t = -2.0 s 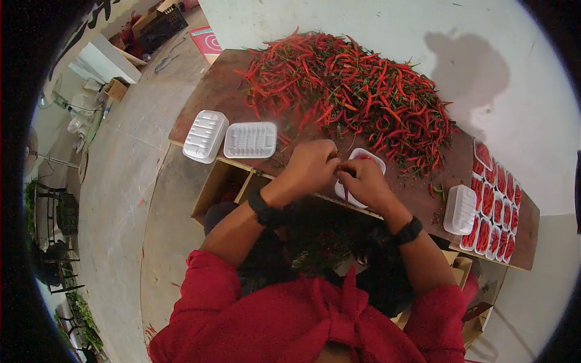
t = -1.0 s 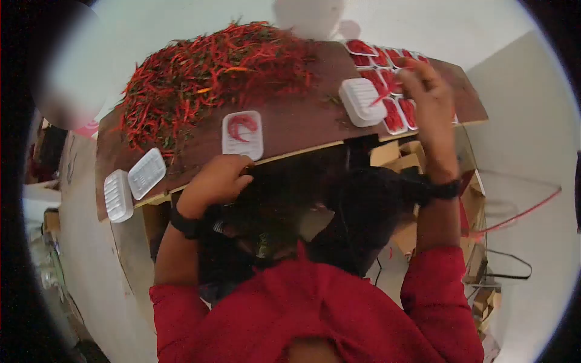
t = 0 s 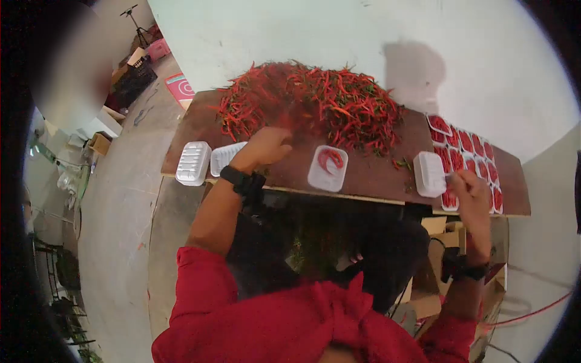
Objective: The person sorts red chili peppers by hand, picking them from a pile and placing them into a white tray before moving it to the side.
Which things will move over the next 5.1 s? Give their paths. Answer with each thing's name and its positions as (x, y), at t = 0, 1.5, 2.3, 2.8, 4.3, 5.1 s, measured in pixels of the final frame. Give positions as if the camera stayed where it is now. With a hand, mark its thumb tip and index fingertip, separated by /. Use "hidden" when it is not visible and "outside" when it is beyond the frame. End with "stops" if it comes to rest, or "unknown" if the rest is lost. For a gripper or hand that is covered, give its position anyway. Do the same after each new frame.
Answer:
red chili pepper: hidden hidden hidden hidden (317, 146) (324, 182)
left hand: (288, 149)/(287, 139) (295, 156)/(300, 141) (248, 165)/(254, 159) (277, 132)/(280, 123) (306, 153)/(300, 156) (317, 185)/(311, 186)
right hand: (452, 180)/(449, 183) (314, 149)/(313, 151) (243, 173)/(243, 163) (316, 157)/(316, 154) (323, 150)/(323, 144) (325, 186)/(325, 184)

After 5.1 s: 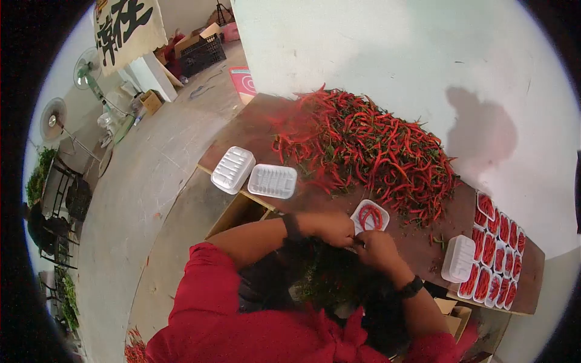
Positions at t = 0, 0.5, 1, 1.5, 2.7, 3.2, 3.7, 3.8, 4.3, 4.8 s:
red chili pepper: (357, 241) (353, 253) (364, 247) (375, 225) (379, 212) (407, 237) (500, 239) (517, 263) hidden hidden
left hand: (349, 243)/(343, 240) (333, 254)/(334, 248) (311, 157)/(310, 150) (356, 201)/(363, 194) (357, 212)/(367, 208) (391, 240)/(394, 238) (385, 201)/(379, 198) (379, 195)/(373, 191) (338, 227)/(333, 219) (360, 199)/(360, 191)
right hand: (357, 246)/(358, 243) (355, 255)/(361, 255) (364, 235)/(364, 234) (374, 213)/(368, 211) (393, 206)/(391, 210) (419, 228)/(413, 230) (509, 251)/(507, 244) (522, 273)/(524, 267) (483, 315)/(483, 310) (396, 247)/(387, 243)

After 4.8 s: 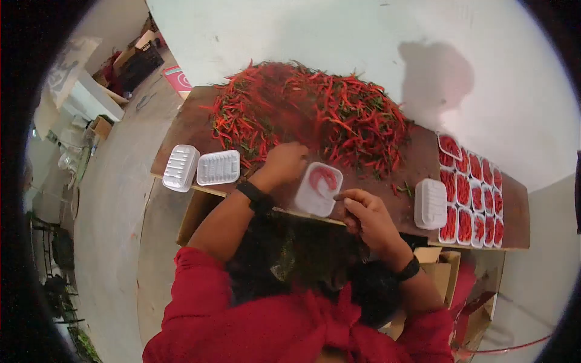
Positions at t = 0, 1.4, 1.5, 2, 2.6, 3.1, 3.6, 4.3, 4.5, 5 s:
red chili pepper: hidden (301, 140) (309, 148) (298, 179) (292, 210) (285, 234) (315, 193) (323, 175) stops
left hand: (305, 163)/(304, 156) (292, 155)/(292, 145) (298, 163)/(300, 155) (288, 171)/(287, 162) (278, 200)/(275, 193) (275, 220)/(277, 213) (304, 198)/(304, 190) (311, 175)/(313, 168) (316, 172)/(317, 167) (318, 174)/(318, 170)
right hand: (347, 204)/(338, 202) (324, 165)/(322, 162) (320, 163)/(319, 161) (301, 180)/(300, 178) (289, 205)/(291, 200) (286, 223)/(287, 219) (324, 202)/(326, 200) (332, 183)/(339, 183) stops

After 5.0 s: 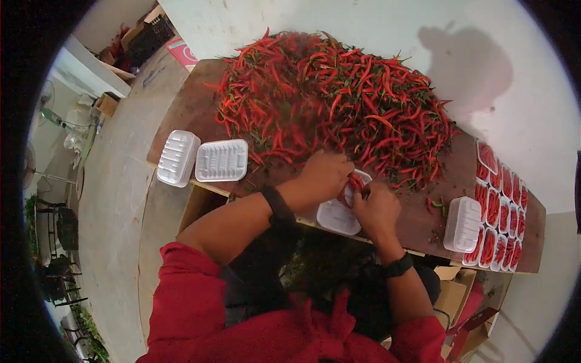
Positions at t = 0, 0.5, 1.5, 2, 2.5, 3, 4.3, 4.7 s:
red chili pepper: (354, 182) (352, 186) (343, 210) (337, 202) (352, 197) stops
left hand: (345, 179)/(345, 174) (343, 181)/(344, 173) (336, 226)/(345, 208) (328, 202)/(333, 188) (341, 194)/(341, 180) (343, 185)/(342, 171) (345, 185)/(347, 173) (346, 185)/(348, 176)
right hand: (359, 193)/(366, 193) (360, 195)/(367, 190) (346, 203)/(337, 196) (339, 216)/(337, 214) (349, 209)/(350, 204) (368, 203)/(370, 193) (362, 208)/(362, 200) (362, 209)/(361, 200)

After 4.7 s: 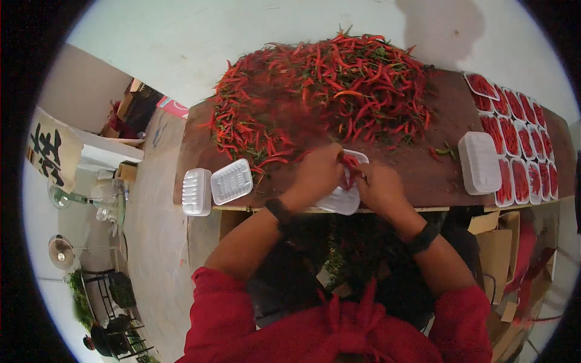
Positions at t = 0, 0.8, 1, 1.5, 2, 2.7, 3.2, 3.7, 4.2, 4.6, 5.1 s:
red chili pepper: hidden hidden hidden (323, 202) (317, 199) (330, 194) (342, 194) (350, 188) stops
left hand: (338, 164)/(338, 155) (302, 151)/(302, 142) (290, 146)/(287, 136) (313, 196)/(311, 192) (308, 200)/(303, 193) (321, 204)/(321, 192) (334, 200)/(334, 192) (341, 203)/(337, 196) (343, 203)/(342, 196) (345, 198)/(338, 194) (348, 199)/(338, 197)
right hand: (358, 180)/(357, 173) (362, 174)/(363, 165) (365, 174)/(365, 163) (322, 205)/(323, 197) (317, 204)/(322, 200) (337, 196)/(338, 188) (351, 191)/(349, 183) (364, 189)/(367, 181) (362, 192)/(363, 184) stops

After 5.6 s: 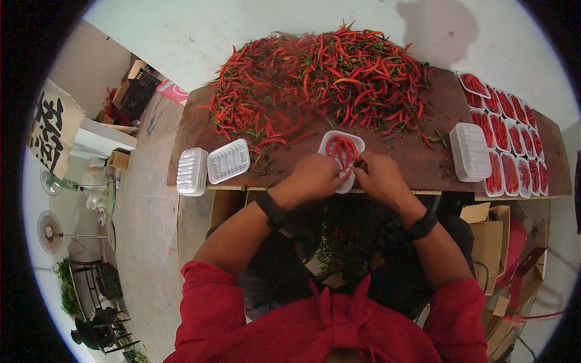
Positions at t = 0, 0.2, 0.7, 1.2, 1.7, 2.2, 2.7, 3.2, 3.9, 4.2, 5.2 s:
red chili pepper: (348, 172) (347, 173) (347, 159) stops
red chili pepper: hidden hidden hidden hidden (319, 184) (305, 195) (309, 189) (341, 178) (341, 178) (338, 181) (332, 182)
left hand: (345, 178)/(331, 179) (340, 180)/(330, 179) (284, 141)/(284, 132) (279, 144)/(276, 132) (311, 190)/(309, 180) (272, 194)/(274, 182) (295, 199)/(300, 188) (322, 181)/(326, 177) (321, 180)/(326, 177) (317, 180)/(325, 175) (281, 145)/(280, 143)
right hand: (355, 171)/(356, 163) (355, 171)/(357, 163) (359, 169)/(361, 161) (351, 167)/(354, 157) (320, 185)/(323, 183) (315, 197)/(314, 188) (325, 190)/(324, 184) (354, 176)/(355, 168) (356, 183)/(349, 178) (353, 182)/(349, 174) (344, 173)/(342, 161)

